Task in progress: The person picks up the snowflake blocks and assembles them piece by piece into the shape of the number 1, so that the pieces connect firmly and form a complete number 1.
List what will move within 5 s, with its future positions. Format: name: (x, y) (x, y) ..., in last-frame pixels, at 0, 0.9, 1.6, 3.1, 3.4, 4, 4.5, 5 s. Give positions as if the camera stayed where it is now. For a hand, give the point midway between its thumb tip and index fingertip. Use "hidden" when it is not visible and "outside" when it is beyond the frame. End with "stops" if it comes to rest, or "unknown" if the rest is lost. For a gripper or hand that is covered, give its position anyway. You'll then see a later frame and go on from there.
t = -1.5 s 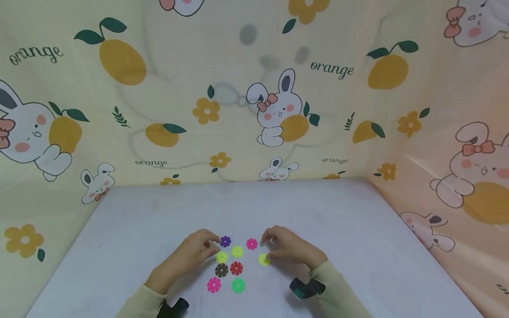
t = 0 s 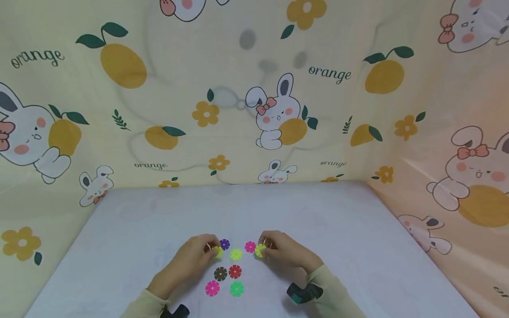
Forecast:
yellow snowflake block: (219, 253) (223, 237) (228, 239) (228, 244) (228, 247) (227, 242) (224, 245) (223, 240)
yellow snowflake block: (260, 251) (248, 236) (241, 239) (240, 245) (240, 247) (239, 242) (236, 244) (232, 239)
left hand: (225, 251) (230, 235) (235, 239) (239, 245) (239, 248) (239, 243) (244, 246) (242, 239)
right hand: (264, 250) (250, 234) (244, 239) (242, 244) (241, 246) (241, 240) (242, 244) (242, 238)

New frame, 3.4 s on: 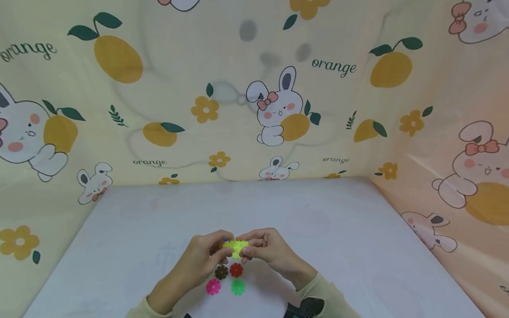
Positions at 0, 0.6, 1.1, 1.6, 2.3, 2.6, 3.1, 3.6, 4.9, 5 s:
yellow snowflake block: (229, 246) (228, 241) (225, 245) (223, 239) (215, 234) (214, 234) (213, 234) (214, 238) stops
yellow snowflake block: (241, 246) (240, 242) (237, 243) (233, 239) (224, 233) (223, 232) (222, 232) (224, 237) (228, 239) (228, 239)
red snowflake block: (235, 269) (235, 269) (235, 269) (235, 269) (235, 269) (235, 270) (237, 271) (239, 260) (244, 236) (244, 236)
left hand: (240, 248) (240, 243) (245, 245) (243, 239) (234, 235) (234, 234) (234, 235) (235, 239) (238, 242) (239, 242)
right hand: (242, 245) (242, 240) (243, 243) (243, 238) (236, 260) (237, 267) (238, 272) (242, 263) (245, 235) (245, 235)

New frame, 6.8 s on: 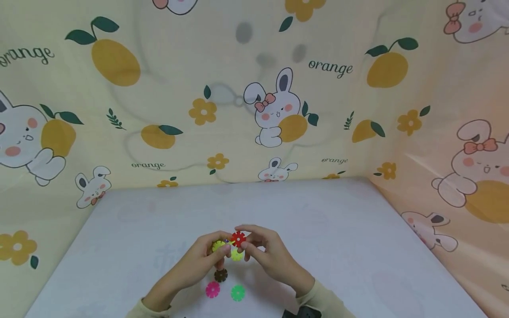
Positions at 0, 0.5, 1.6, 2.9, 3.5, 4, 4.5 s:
yellow snowflake block: (219, 247) (218, 248) (218, 252) (204, 242) (204, 243) (204, 244) (208, 247)
yellow snowflake block: (228, 243) (227, 244) (224, 248) (211, 237) (211, 238) (212, 239) (216, 242)
red snowflake block: (238, 238) (238, 240) (232, 246) (220, 233) (221, 234) (222, 235) (227, 238)
green snowflake block: (238, 292) (238, 292) (238, 292) (237, 292) (237, 279) (242, 243) (243, 237)
left hand: (241, 244) (242, 239) (244, 247) (229, 232) (232, 234) (231, 235) (235, 239)
right hand: (241, 236) (242, 238) (239, 248) (237, 292) (239, 281) (241, 243) (246, 235)

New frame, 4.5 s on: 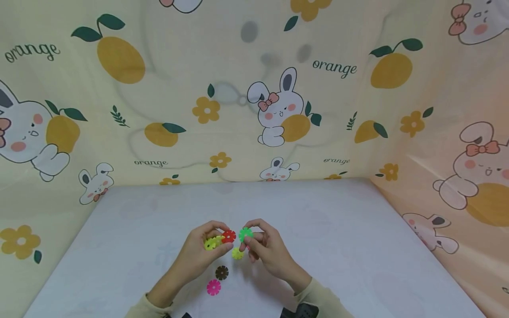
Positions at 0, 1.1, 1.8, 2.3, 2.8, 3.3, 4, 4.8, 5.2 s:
yellow snowflake block: (210, 245) (212, 247) (213, 249) (215, 251) (218, 253) (211, 247) (208, 243) (210, 246) (210, 247)
red snowflake block: (229, 237) (229, 240) (229, 242) (232, 244) (228, 241) (221, 233) (218, 238) stops
green snowflake block: (246, 235) (241, 237) (239, 240) (243, 240) (237, 234) (227, 226) (229, 229) stops
pink snowflake block: (213, 287) (213, 287) (213, 287) (213, 287) (213, 287) (213, 287) (213, 287) (220, 288) (238, 249)
right hand: (248, 234) (242, 234) (239, 238) (240, 234) (249, 225) (237, 251) (217, 285) (224, 284) (240, 246)

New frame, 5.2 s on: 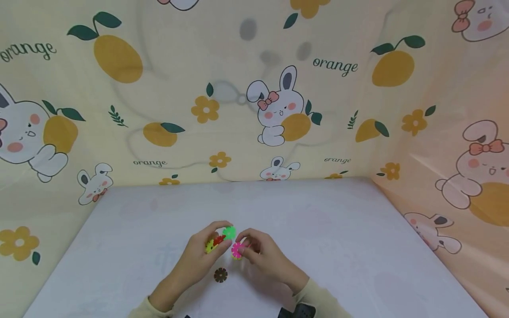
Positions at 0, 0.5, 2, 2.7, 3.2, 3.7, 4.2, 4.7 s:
yellow snowflake block: (209, 248) (211, 249) (216, 253) stops
yellow snowflake block: (212, 244) (214, 245) (218, 250) (220, 251) (220, 251) hidden hidden hidden
red snowflake block: (219, 241) (220, 242) (224, 247) stops
green snowflake block: (229, 233) (230, 235) (234, 242) (236, 243) stops
pink snowflake block: (238, 250) (249, 234) (248, 235) (247, 236) (246, 236) (246, 239) stops
left hand: (237, 233) (240, 235) (244, 243) stops
right hand: (240, 247) (252, 231) (252, 231) stops

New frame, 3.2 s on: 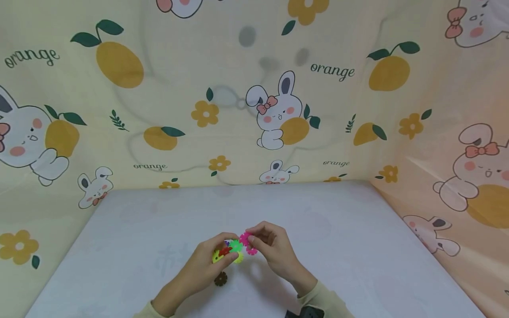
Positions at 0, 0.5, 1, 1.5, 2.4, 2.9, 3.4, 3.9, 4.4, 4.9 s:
yellow snowflake block: (216, 257) (216, 258) (216, 259) (215, 258) (208, 254) stops
green snowflake block: (235, 246) (235, 248) (235, 248) (234, 248) (222, 242) stops
pink snowflake block: (246, 238) (245, 241) (243, 241) (242, 241) (233, 236) stops
brown snowflake block: (220, 279) (220, 279) (220, 279) (220, 279) (220, 279) (220, 279) (220, 281) (228, 280) (228, 280) (231, 278)
left hand: (245, 247) (245, 249) (244, 249) (244, 246) (235, 242) stops
right hand: (251, 236) (250, 238) (248, 238) (248, 235) (244, 235) (227, 273) (225, 286) (228, 284) (230, 282) (234, 277)

